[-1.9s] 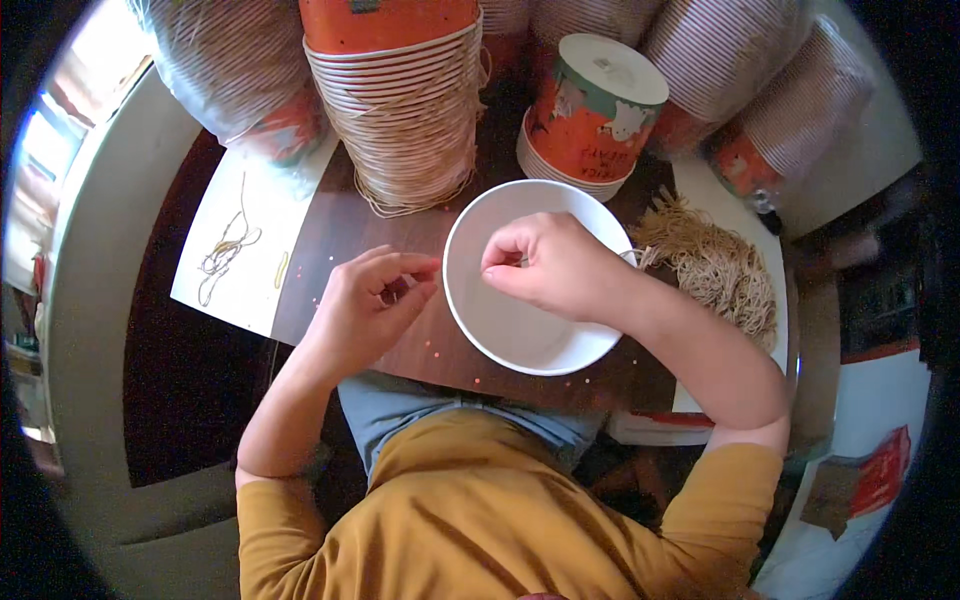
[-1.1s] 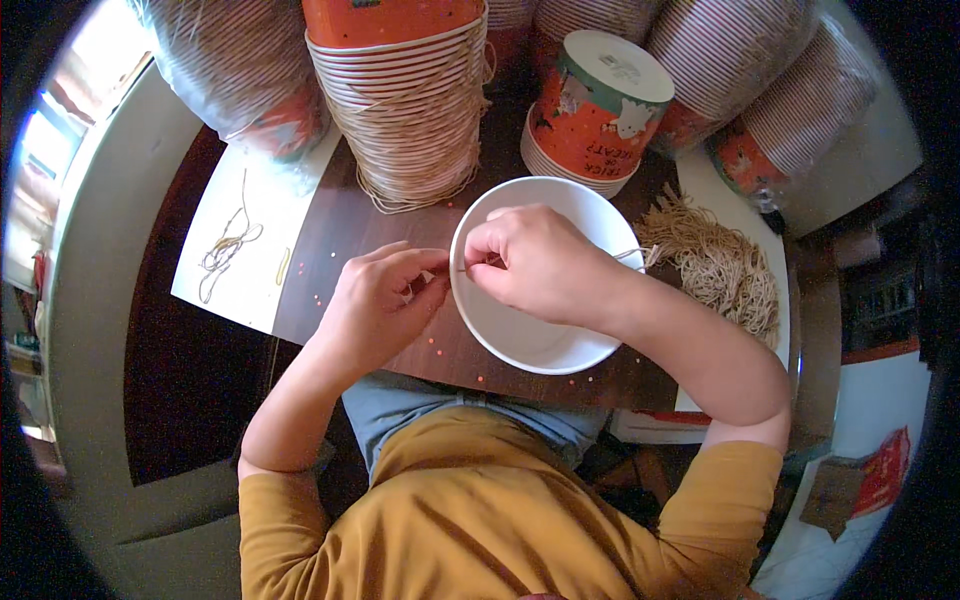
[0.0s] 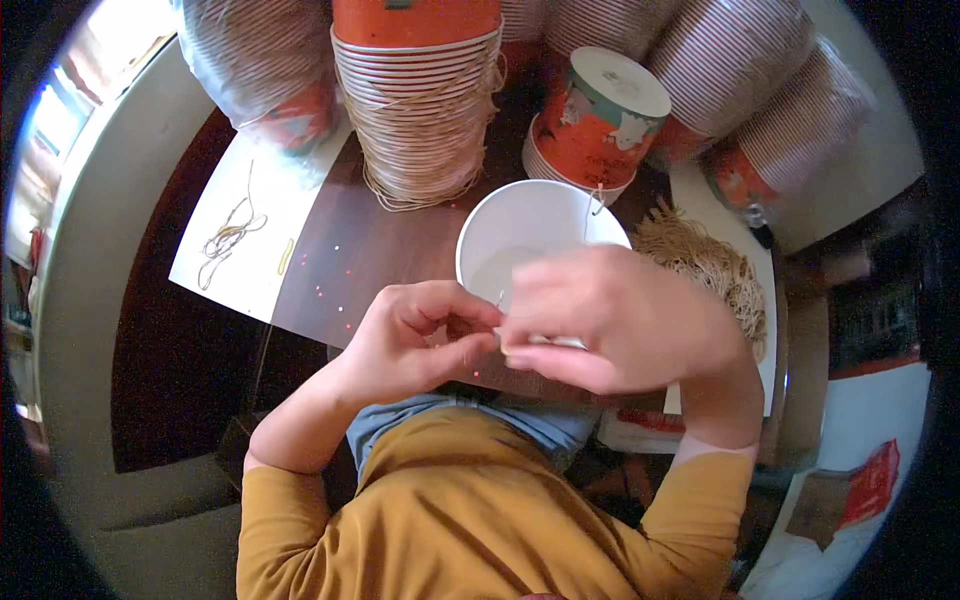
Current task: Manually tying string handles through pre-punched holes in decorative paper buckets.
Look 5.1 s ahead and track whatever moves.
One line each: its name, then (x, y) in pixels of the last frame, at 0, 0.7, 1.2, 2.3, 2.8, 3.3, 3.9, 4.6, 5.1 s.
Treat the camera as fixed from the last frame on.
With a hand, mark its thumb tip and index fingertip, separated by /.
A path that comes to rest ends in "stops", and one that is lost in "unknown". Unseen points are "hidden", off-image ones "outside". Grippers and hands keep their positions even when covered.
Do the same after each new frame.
orange Halloween paper bucket: (543, 262) (532, 281) (511, 287) (408, 228) (415, 226) (419, 224) (418, 223) (435, 216) (438, 219)
tan twine string: (555, 285) (459, 318) (455, 361) (398, 308) (404, 273) (409, 263) (388, 269) (384, 266) (392, 270)
left hand: (487, 337)/(495, 323) (453, 350)/(455, 342) (437, 359)/(438, 352) (406, 335)/(398, 323) (418, 334)/(416, 324) (411, 335)/(419, 311) (416, 339)/(418, 319) (407, 322)/(411, 312) (437, 330)/(433, 307)
right hand: (526, 359)/(532, 336) (487, 338)/(483, 326) (479, 393)/(478, 376) (445, 315)/(421, 309) (444, 316)/(422, 306) (446, 309)/(425, 297) (443, 315)/(423, 302) (472, 304)/(448, 299) (473, 314)/(447, 308)

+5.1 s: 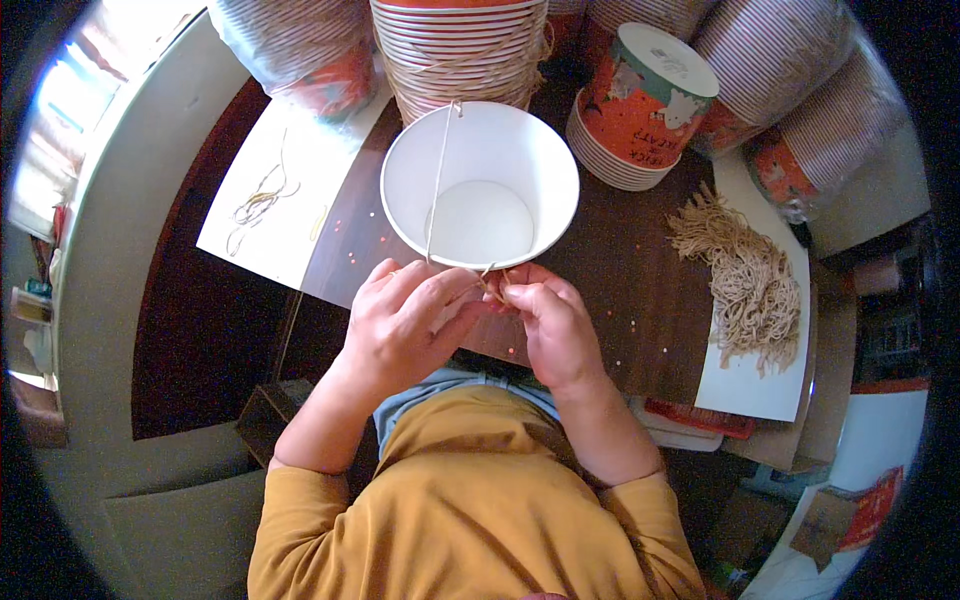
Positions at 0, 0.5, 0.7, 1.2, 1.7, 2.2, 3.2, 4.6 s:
orange Halloween paper bucket: (480, 186) (479, 186) (479, 187) (474, 184) (478, 188) (471, 187) (484, 207) hidden
tan twine string: (429, 237) (431, 235) (428, 235) (423, 235) (424, 235) (433, 250) (425, 251) outside
left hand: (474, 301)/(471, 276) (471, 296)/(473, 275) (466, 291)/(468, 278) (461, 290)/(464, 277) (457, 283)/(456, 277) (464, 325)/(468, 309) (395, 351)/(369, 277) unknown
right hand: (511, 287)/(484, 280) (514, 288)/(485, 280) (518, 285)/(491, 276) (495, 303)/(501, 279) (525, 291)/(523, 282) (492, 317)/(496, 290) (497, 321)/(496, 306) unknown

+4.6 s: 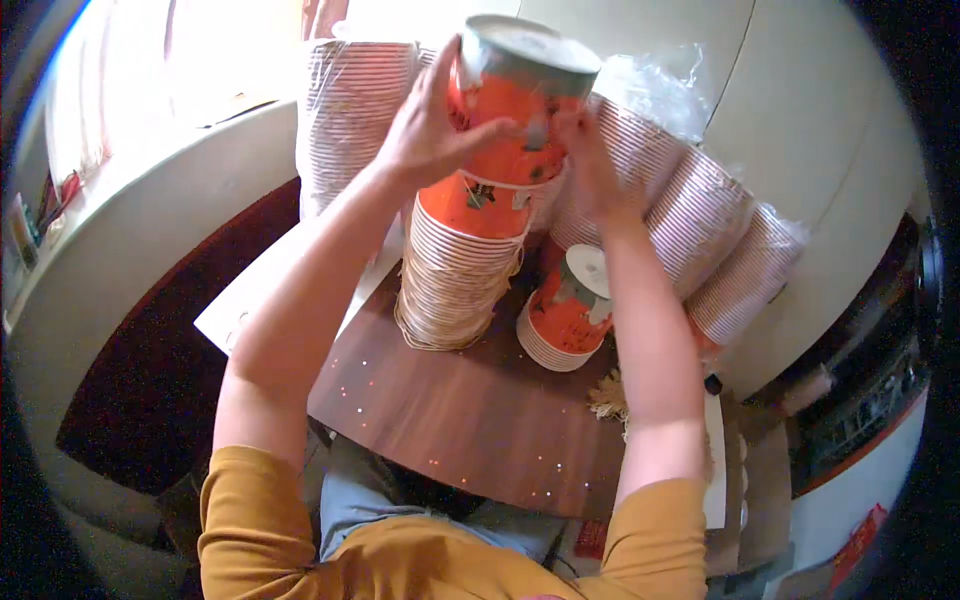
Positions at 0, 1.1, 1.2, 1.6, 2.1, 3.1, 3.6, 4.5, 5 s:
orange Halloween paper bucket: (513, 102) (485, 180) stops
orange Halloween paper bucket: (574, 298) (581, 298) (585, 303) (594, 285) (649, 316) (518, 395) (542, 414) stops
tan twine string: hidden hidden hidden hidden hidden (659, 385) (700, 285) (612, 415) (543, 415)
left hand: (506, 128)/(448, 41) (571, 360)/(540, 294) (574, 357)/(540, 294) (575, 349)/(536, 288) (558, 396)/(550, 330) (470, 459)/(487, 434) (624, 351)/(624, 318) (593, 380)/(582, 371) (497, 408)/(494, 403)
right hand: (552, 115)/(549, 94) (599, 279)/(609, 276) (598, 278)/(608, 275) (597, 274)/(606, 270) (704, 378)/(706, 376) (658, 381)/(658, 381) (711, 287)/(707, 296) (606, 369)/(573, 333) (522, 394)/(524, 389)

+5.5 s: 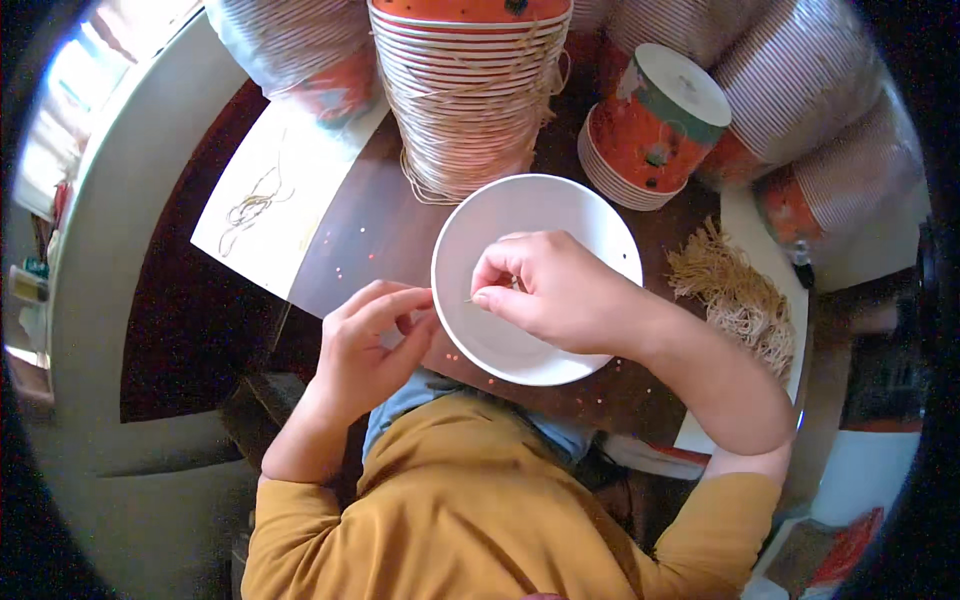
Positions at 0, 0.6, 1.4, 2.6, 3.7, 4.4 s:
tan twine string: (489, 295) (466, 300) (452, 296) (442, 315) (450, 313) (480, 320)
left hand: (426, 317)/(429, 295) (427, 313)/(429, 291) (425, 314)/(427, 291) (396, 342)/(398, 326) (385, 328)/(385, 328) (451, 322)/(453, 310)
right hand: (480, 295)/(485, 293) (466, 299)/(472, 292) (460, 295)/(462, 289) (484, 368)/(482, 332) (493, 357)/(496, 327) (496, 358)/(494, 326)

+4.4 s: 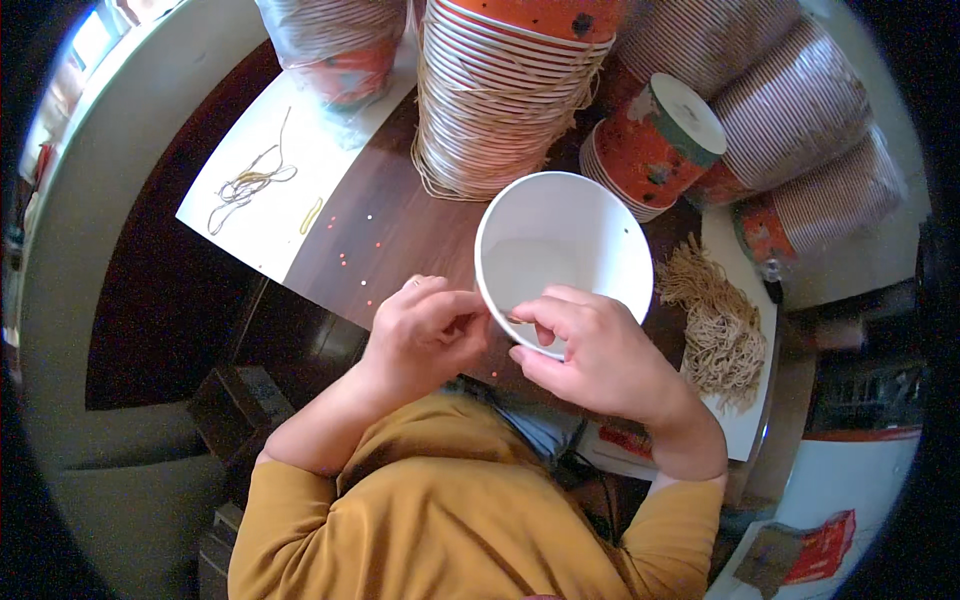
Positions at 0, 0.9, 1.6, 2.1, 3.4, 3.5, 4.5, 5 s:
orange Halloween paper bucket: (564, 265) (572, 267) (581, 268) (586, 256) (604, 253) (605, 252) (614, 259) (613, 257)
tan twine string: (507, 316) (496, 317) (514, 318) (527, 318) (558, 319) (560, 320) (573, 352) (559, 362)
left hand: (475, 318)/(481, 306) (487, 332)/(485, 299) (517, 336)/(503, 303) (499, 350)/(496, 338) (493, 363)/(495, 367) (498, 368)/(500, 372) (556, 345)/(563, 348) (552, 348)/(568, 347)
right hand: (523, 353)/(522, 323) (525, 350)/(537, 336) (549, 345)/(549, 331) (567, 327)/(565, 319) (581, 315)/(618, 309) (584, 314)/(621, 311) (554, 368)/(564, 356) (539, 377)/(558, 343)

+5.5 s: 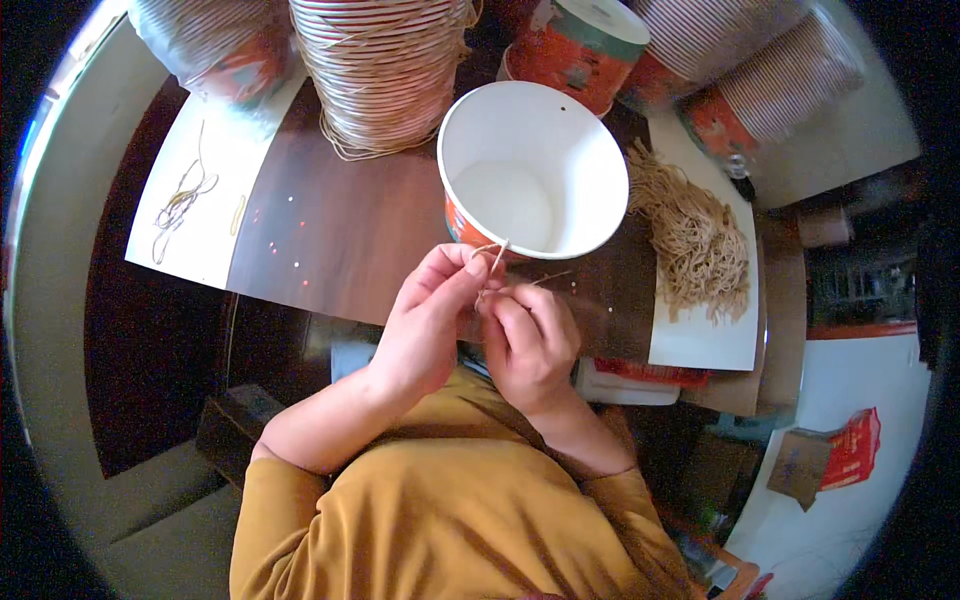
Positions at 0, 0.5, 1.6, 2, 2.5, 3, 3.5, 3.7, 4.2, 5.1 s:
orange Halloween paper bucket: (531, 174) (523, 170) (519, 182) (510, 183) (506, 182) (517, 181) (502, 176) (499, 168) (491, 173) (498, 161)
tan twine string: (495, 276) (498, 315) (464, 268) (472, 276) (466, 270) (454, 270) (455, 276) (452, 280) (464, 290) (464, 287)
left hand: (467, 260)/(483, 261) (486, 257)/(484, 259) (448, 256)/(444, 243) (449, 260)/(442, 252) (452, 272)/(448, 258) (436, 273)/(436, 268) (442, 276)/(444, 278) (438, 282)/(440, 284) (449, 268)/(466, 271) (446, 271)/(457, 280)
right hand: (488, 307)/(491, 298) (523, 275)/(520, 262) (474, 261)/(475, 242) (490, 265)/(484, 254) (483, 270)/(474, 258) (476, 266)/(468, 249) (470, 266)/(478, 257) (473, 265)/(483, 255) (463, 275)/(475, 257) (477, 277)/(481, 262)

